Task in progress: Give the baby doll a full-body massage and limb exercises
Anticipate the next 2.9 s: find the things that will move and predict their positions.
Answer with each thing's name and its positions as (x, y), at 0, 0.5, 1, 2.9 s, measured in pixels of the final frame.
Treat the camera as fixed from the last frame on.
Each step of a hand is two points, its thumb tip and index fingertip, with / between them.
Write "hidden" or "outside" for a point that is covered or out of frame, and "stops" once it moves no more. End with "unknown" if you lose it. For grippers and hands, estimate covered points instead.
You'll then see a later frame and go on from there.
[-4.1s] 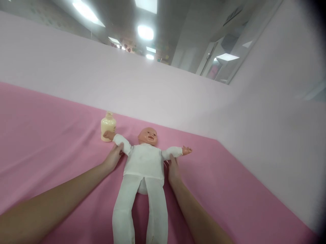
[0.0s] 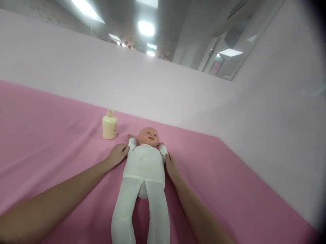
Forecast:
left hand: (130, 146)/(130, 152) (130, 149)/(132, 143) (131, 151)/(132, 146) (129, 152)/(132, 141)

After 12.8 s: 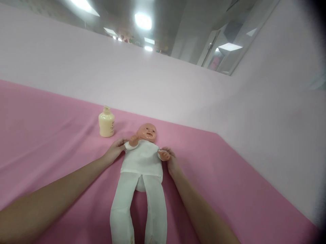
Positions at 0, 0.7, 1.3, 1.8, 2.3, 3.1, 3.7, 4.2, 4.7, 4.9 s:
left hand: (129, 146)/(131, 141) (128, 144)/(129, 137) (129, 144)/(126, 134) (128, 146)/(124, 145) (128, 146)/(128, 140) (129, 143)/(130, 138) (129, 144)/(129, 136) (128, 148)/(127, 145) (130, 145)/(131, 140) (130, 144)/(129, 136)
right hand: (163, 152)/(163, 149) (165, 150)/(162, 146) (163, 152)/(165, 143) unknown

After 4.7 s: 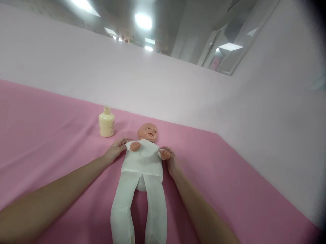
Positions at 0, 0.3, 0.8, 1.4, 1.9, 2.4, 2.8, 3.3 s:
left hand: (130, 145)/(131, 139) (131, 144)/(130, 136) (131, 143)/(132, 137) (129, 144)/(127, 149) (129, 146)/(131, 142) (130, 145)/(130, 139) (129, 143)/(128, 134) (128, 143)/(130, 137)
right hand: (164, 151)/(163, 148) (165, 150)/(166, 145) (164, 150)/(165, 144) (163, 151)/(164, 145) (164, 152)/(165, 146) (164, 150)/(164, 148) (167, 150)/(171, 143) (166, 150)/(165, 143)

